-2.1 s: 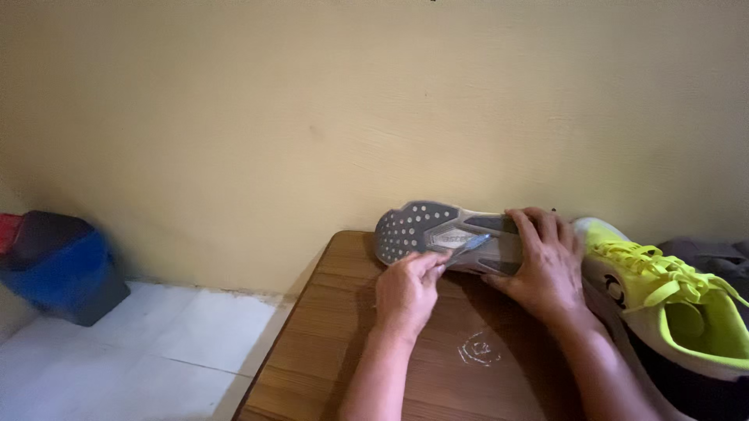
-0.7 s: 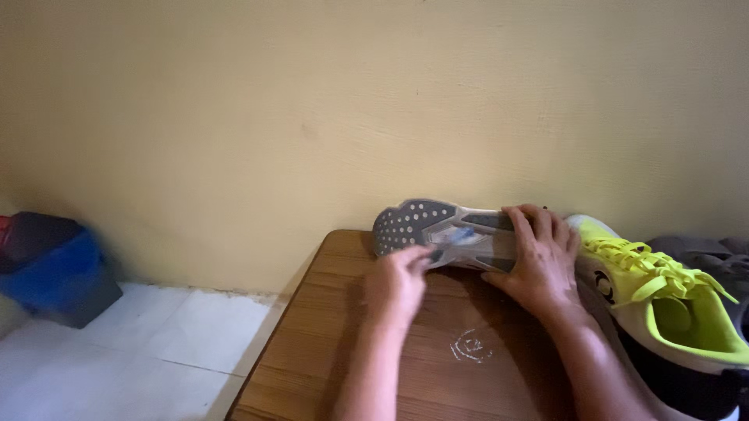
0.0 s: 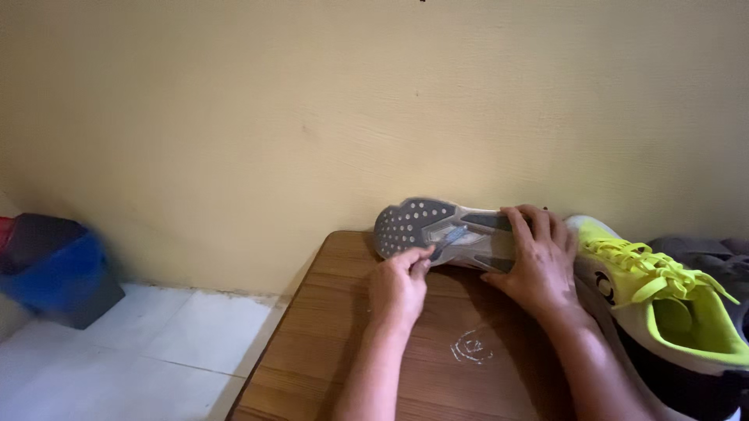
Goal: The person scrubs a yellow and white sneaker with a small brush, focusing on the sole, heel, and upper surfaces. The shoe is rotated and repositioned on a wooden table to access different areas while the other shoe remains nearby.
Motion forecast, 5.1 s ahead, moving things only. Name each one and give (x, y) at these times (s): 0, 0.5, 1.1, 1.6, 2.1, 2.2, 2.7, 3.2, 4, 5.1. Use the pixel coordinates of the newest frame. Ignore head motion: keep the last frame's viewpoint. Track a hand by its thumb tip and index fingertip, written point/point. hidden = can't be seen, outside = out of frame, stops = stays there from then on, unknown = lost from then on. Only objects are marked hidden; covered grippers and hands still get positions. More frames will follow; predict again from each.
small blue toothbrush: (440, 247) (428, 242) (403, 250) (400, 238) (415, 233) (441, 238) (443, 235) (424, 230) (447, 237) (407, 219)
left hand: (424, 261)/(428, 254) (409, 262)/(415, 253) (391, 263)/(395, 255) (392, 259)/(395, 249) (409, 253)/(411, 241) (432, 265)/(436, 254) (429, 260)/(434, 249) (414, 254)/(417, 239) (432, 257)/(439, 244) (403, 245)/(403, 230)
right hand: (488, 281)/(507, 209) (488, 280)/(506, 209) (486, 280)/(504, 208) (489, 287)/(500, 219) (455, 274)/(480, 217) (458, 278)/(481, 218) (457, 276)/(474, 218) (458, 277)/(473, 220) (462, 280)/(471, 216) (459, 271)/(485, 209)

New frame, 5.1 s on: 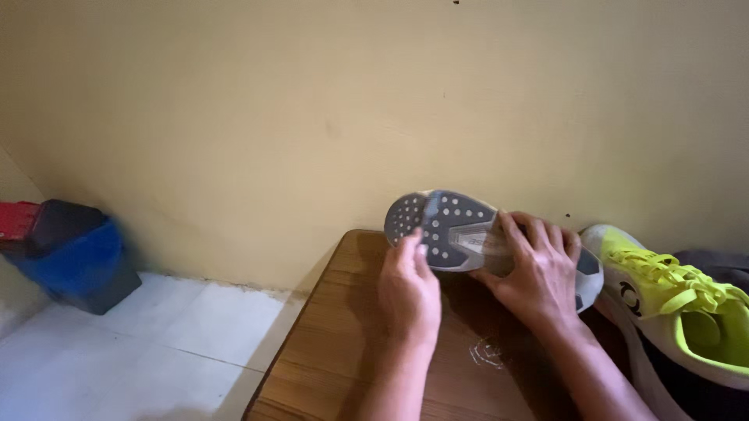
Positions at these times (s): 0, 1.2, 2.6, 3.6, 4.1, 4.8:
yellow and white sneaker: (489, 244) (486, 248) (481, 250) (481, 246) (481, 237) (492, 229)
small blue toothbrush: (425, 222) (411, 231) (433, 232) (395, 226) (421, 222) (407, 217)
left hand: (420, 248)/(420, 232) (409, 256)/(411, 246) (423, 260)/(425, 246) (398, 253)/(398, 240) (415, 245)/(419, 234) (403, 241)/(401, 226)
right hand: (475, 276)/(504, 215) (461, 272)/(476, 206) (457, 287)/(476, 205) (454, 282)/(477, 208) (463, 268)/(489, 199) (476, 264)/(501, 190)

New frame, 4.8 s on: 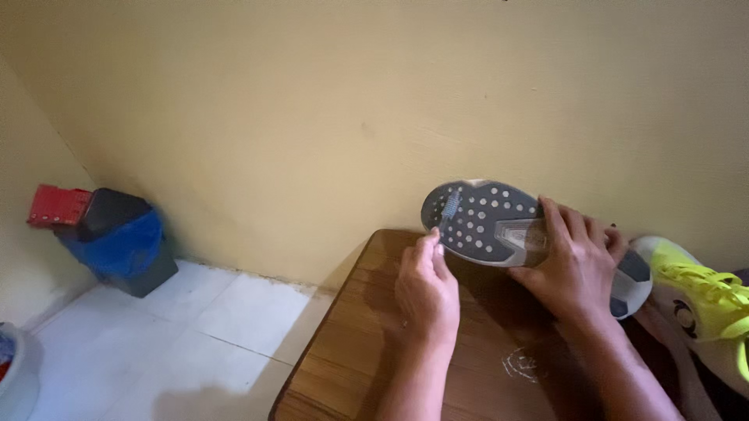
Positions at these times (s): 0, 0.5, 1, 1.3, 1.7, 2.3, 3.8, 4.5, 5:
yellow and white sneaker: (532, 240) (537, 235) (540, 230) (542, 230) (542, 227) (540, 231) (534, 239) (534, 234) (535, 245)
small blue toothbrush: (444, 222) (507, 248) (509, 245) (494, 242) (456, 226) (461, 227) (443, 219) (455, 228) (422, 219)
left hand: (438, 246)/(437, 230) (490, 265)/(495, 256) (482, 265)/(490, 253) (481, 259)/(486, 251) (449, 246)/(451, 236) (448, 250)/(448, 238) (435, 239)/(432, 227) (443, 257)/(444, 241) (419, 244)/(421, 236)
right hand: (513, 275)/(546, 199) (514, 265)/(560, 197) (514, 255)/(572, 195) (514, 258)/(570, 194) (512, 256)/(575, 191) (516, 256)/(569, 195) (494, 266)/(557, 183) (495, 257)/(557, 179) (488, 277)/(537, 191)

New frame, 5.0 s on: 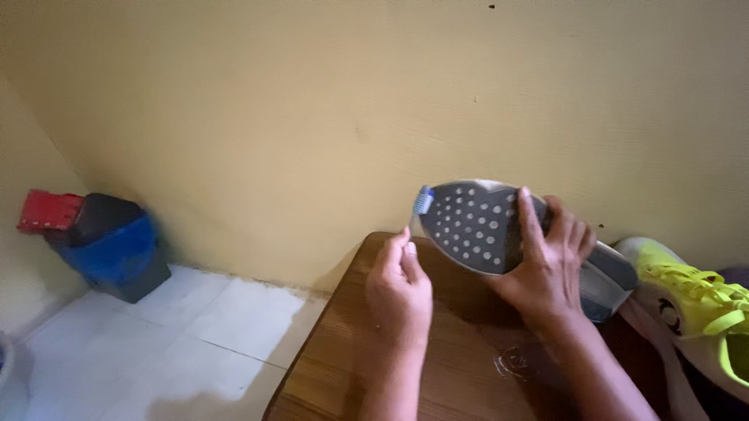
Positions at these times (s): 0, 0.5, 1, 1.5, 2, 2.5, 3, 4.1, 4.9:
yellow and white sneaker: (524, 244) (523, 246) (521, 244) (526, 253) (525, 246) (523, 254) (524, 271) (514, 263) (510, 248)
small blue toothbrush: (413, 220) (420, 207) (458, 214) (418, 215) (412, 219) (433, 220) (433, 238) (464, 246) (450, 250)
left hand: (410, 244)/(413, 237) (416, 226)/(416, 215) (440, 241)/(444, 226) (418, 239)/(417, 226) (408, 241)/(407, 232) (429, 245)/(427, 232) (428, 256)/(429, 247) (452, 264)/(453, 255) (441, 271)/(442, 262)
right hand: (480, 277)/(526, 191) (488, 282)/(518, 192) (480, 268)/(519, 191) (481, 276)/(505, 201) (480, 267)/(521, 191) (480, 274)/(501, 199) (459, 305)/(464, 218) (518, 279)/(520, 234) (497, 285)/(510, 249)

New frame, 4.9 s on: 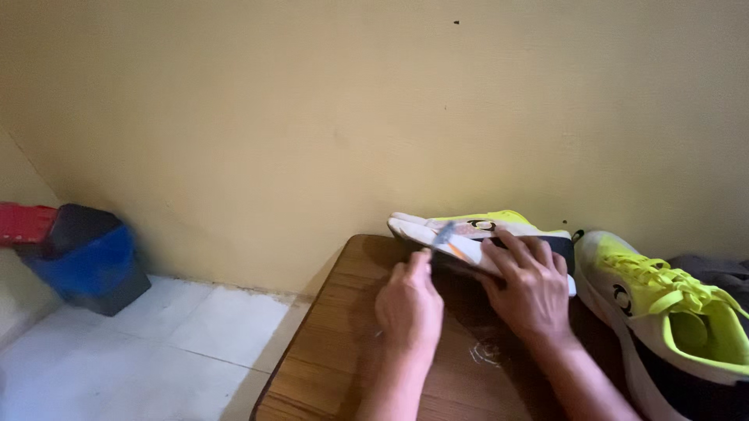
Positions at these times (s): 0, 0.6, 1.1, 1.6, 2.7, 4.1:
small blue toothbrush: (433, 247) (456, 258) (474, 265) (460, 252) (469, 262) (441, 253)
left hand: (425, 267)/(426, 259) (442, 278)/(445, 270) (455, 280)/(460, 266) (448, 273)/(449, 263) (458, 285)/(465, 269) (429, 277)/(432, 263)
right hand: (478, 278)/(488, 243) (483, 276)/(500, 246) (488, 274)/(507, 247) (485, 277)/(508, 252) (492, 266)/(514, 241) (479, 280)/(506, 256)

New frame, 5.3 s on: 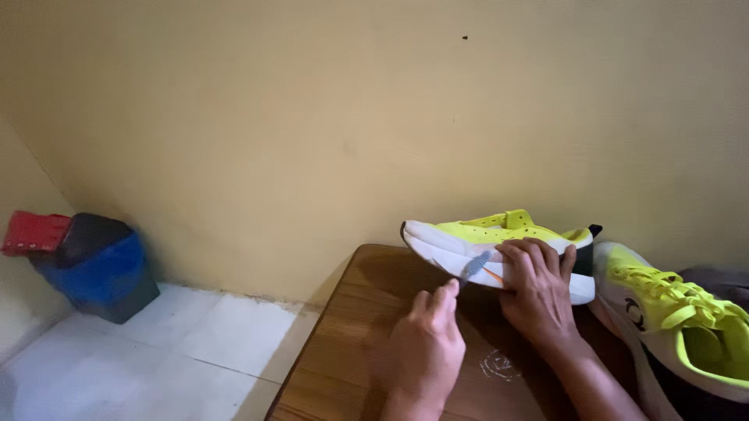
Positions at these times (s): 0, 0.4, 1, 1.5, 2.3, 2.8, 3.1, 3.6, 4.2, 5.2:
yellow and white sneaker: (500, 253) (506, 254) (509, 251) (509, 252) (508, 254) (510, 248) (515, 252) (537, 275) (498, 242) (518, 249)
small blue toothbrush: (463, 278) (465, 283) (416, 262) (419, 261) (415, 261) (444, 261) (453, 262) (459, 281) (484, 250) (487, 274)
left hand: (447, 302)/(449, 286) (449, 307)/(451, 293) (412, 285)/(410, 271) (416, 285)/(414, 271) (410, 283)/(409, 271) (440, 288)/(444, 277) (442, 290)/(441, 268) (447, 320)/(449, 290) (453, 289)/(466, 252) (463, 304)/(471, 271)
right hand: (506, 290)/(504, 246) (499, 288)/(499, 249) (505, 288)/(507, 244) (510, 288)/(515, 240) (504, 292)/(510, 245) (497, 295)/(505, 227) (509, 287)/(506, 234) (497, 308)/(519, 263) (493, 260)/(524, 228) (497, 277)/(520, 226)

